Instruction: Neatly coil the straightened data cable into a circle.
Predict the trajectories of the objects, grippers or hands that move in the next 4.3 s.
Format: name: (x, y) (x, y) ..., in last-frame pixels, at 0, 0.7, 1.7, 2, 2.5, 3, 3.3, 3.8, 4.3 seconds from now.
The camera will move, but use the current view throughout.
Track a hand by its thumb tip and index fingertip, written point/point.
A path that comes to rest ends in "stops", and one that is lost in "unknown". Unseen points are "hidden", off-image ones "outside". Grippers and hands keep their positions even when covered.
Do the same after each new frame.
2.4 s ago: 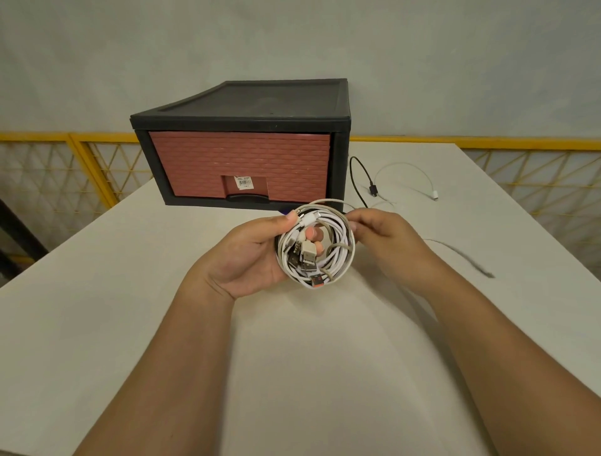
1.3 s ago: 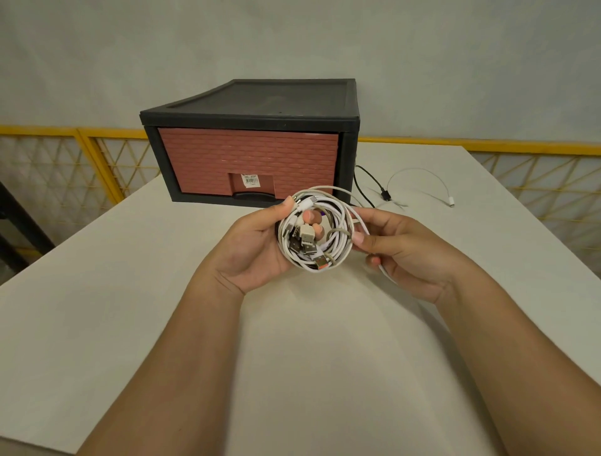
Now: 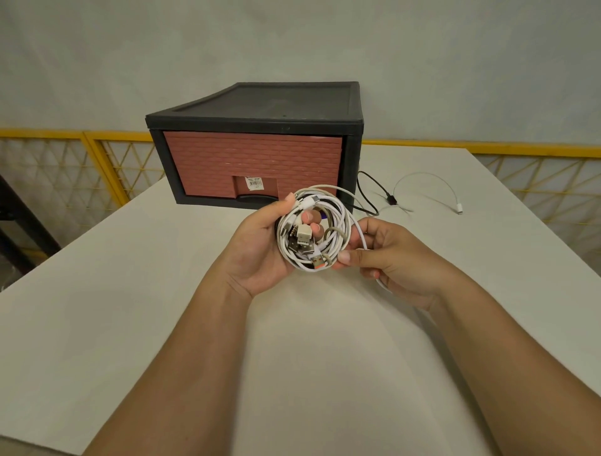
coiled bundle of white and black data cables: (315, 230) (329, 259) (323, 258) (320, 255) (297, 241) (306, 245) (311, 245) (300, 234) (304, 230)
left hand: (300, 196)/(312, 212) (326, 225)/(352, 234) (321, 213)/(324, 235) (318, 212)/(319, 233) (287, 200)/(283, 220) (297, 204)/(302, 228) (300, 205)/(299, 229) (280, 200)/(288, 210) (285, 194)/(292, 210)
right hand: (337, 258)/(347, 240) (349, 218)/(332, 218) (365, 229)/(354, 220) (367, 212)/(368, 224) (431, 196)/(435, 223) (337, 226)/(328, 224) (352, 235)/(331, 235) (331, 250)/(336, 255) (324, 258)/(320, 258)

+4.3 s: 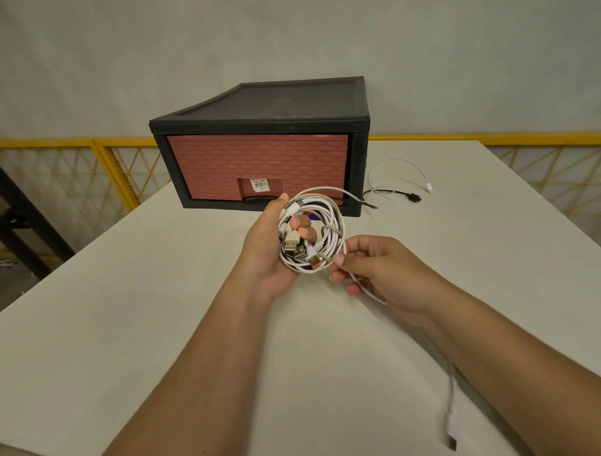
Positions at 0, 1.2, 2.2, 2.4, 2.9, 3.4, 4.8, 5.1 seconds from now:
coiled bundle of white and black data cables: (311, 232) (335, 246) (341, 248) (344, 250) (338, 250) (334, 248) (310, 236) (303, 234)
left hand: (291, 196)/(298, 212) (322, 203)/(330, 228) (330, 206)/(343, 229) (332, 209)/(350, 232) (325, 208)/(333, 236) (321, 206)/(329, 233) (285, 204)/(297, 218) (276, 203)/(296, 215)
right hand: (333, 260)/(329, 260) (335, 264)/(320, 233) (349, 225)/(346, 232) (346, 231)/(345, 233) (352, 270)/(342, 248) (342, 248)/(350, 261) (350, 254)/(343, 246) (332, 260)/(334, 256)

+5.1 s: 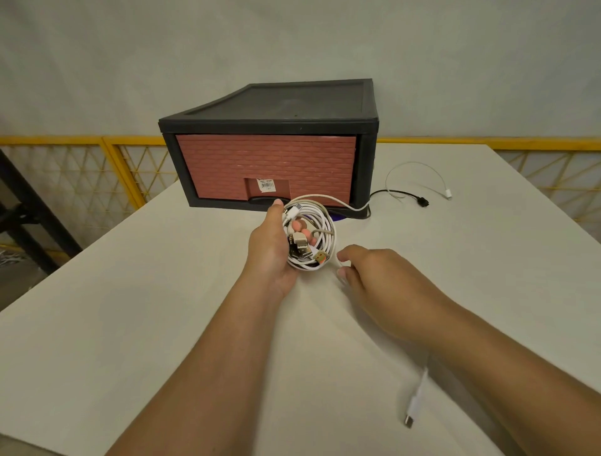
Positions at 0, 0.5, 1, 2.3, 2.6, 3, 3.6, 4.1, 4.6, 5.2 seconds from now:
coiled bundle of white and black data cables: (309, 235) (309, 237) (317, 239) (362, 275) (363, 271) (376, 273) (349, 246) (352, 246) (357, 247) (364, 250)
left hand: (283, 203)/(302, 215) (283, 204)/(304, 217) (288, 203)/(316, 218) (330, 197)/(377, 251) (343, 193)/(373, 260) (379, 229)/(391, 256) (337, 207)/(357, 227) (337, 206)/(355, 235) (341, 208)/(361, 231) (354, 215)/(367, 238)
right hand: (338, 262)/(339, 258) (345, 273)/(332, 260) (344, 326)/(331, 316) (339, 249)/(343, 245) (344, 241)/(346, 242) (368, 219)/(364, 220) (372, 232)/(362, 226) (358, 239)/(382, 226) (360, 237)/(353, 226) (369, 233)/(366, 225)

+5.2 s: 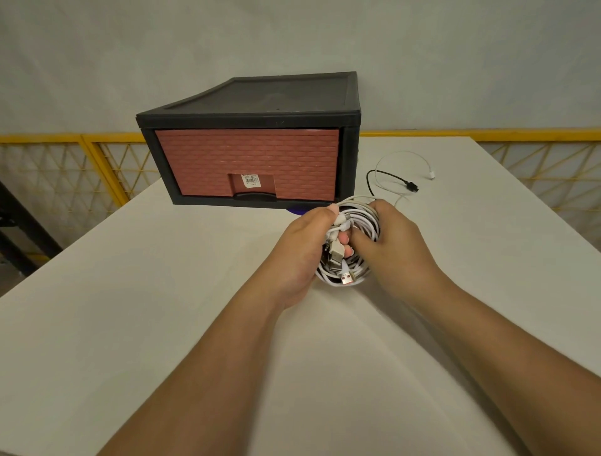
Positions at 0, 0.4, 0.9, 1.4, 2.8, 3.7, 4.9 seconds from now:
coiled bundle of white and black data cables: (348, 243) (347, 243) (331, 233) (332, 232) (329, 230) (315, 214) (324, 224)
left hand: (337, 208)/(350, 231) (333, 208)/(348, 226) (314, 197)/(333, 215) (316, 198)/(333, 216) (311, 196)/(327, 219) (292, 185)/(299, 212) (303, 194)/(322, 207)
right hand: (353, 225)/(350, 218) (346, 233)/(342, 219) (342, 236)/(336, 221) (343, 239)/(346, 214) (335, 239)/(325, 236) (318, 238)/(333, 201) (333, 224)/(333, 220)

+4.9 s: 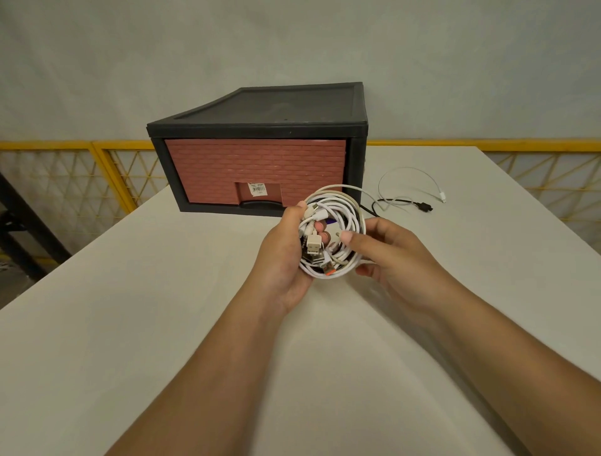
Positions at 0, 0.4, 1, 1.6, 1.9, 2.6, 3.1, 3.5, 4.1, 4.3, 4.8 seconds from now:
coiled bundle of white and black data cables: (332, 234) (333, 236) (331, 235) (323, 233) (316, 230) (325, 235) (327, 238) (329, 239) (321, 236) (314, 233) (326, 233)
left hand: (310, 205)/(330, 218) (313, 207)/(332, 221) (310, 207)/(326, 218) (303, 206)/(320, 217) (296, 204)/(310, 212) (307, 207)/(327, 221) (307, 209)/(328, 219) (308, 209)/(327, 225) (304, 213)/(323, 220) (300, 218)/(315, 221) (307, 207)/(331, 221)
right hand: (340, 235)/(340, 231) (344, 241)/(339, 231) (347, 230)/(360, 218) (338, 250)/(331, 243) (335, 254)/(330, 256) (359, 234)/(356, 231) (360, 225)/(352, 231) (355, 227)/(341, 245) (378, 213)/(368, 217) (341, 259)/(345, 250) (352, 250)/(349, 251)

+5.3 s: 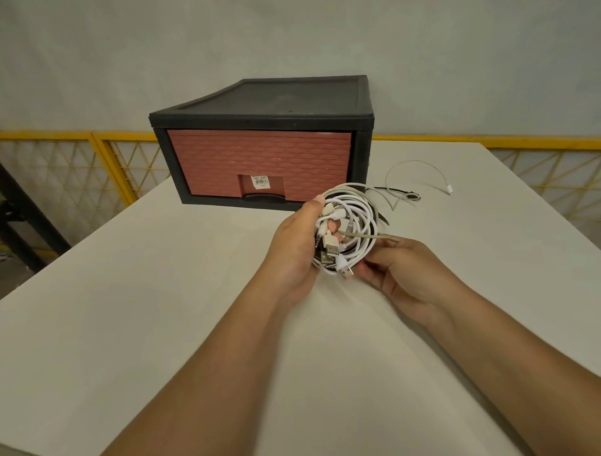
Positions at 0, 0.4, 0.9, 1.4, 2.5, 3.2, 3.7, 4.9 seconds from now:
coiled bundle of white and black data cables: (345, 229) (334, 226) (342, 234) (346, 234) (342, 226) (344, 235) (331, 228) (351, 241)
left hand: (324, 199)/(340, 217) (312, 198)/(335, 207) (320, 205)/(343, 215) (323, 205)/(345, 218) (317, 199)/(337, 212) (322, 209)/(344, 219) (310, 199)/(327, 213) (334, 207)/(342, 225)
right hand: (354, 255)/(345, 240) (390, 222)/(383, 213) (358, 235)/(357, 237) (366, 208)/(360, 217) (357, 247)/(347, 237) (378, 212)/(380, 218) (440, 217)/(416, 215) (388, 240)/(363, 233)

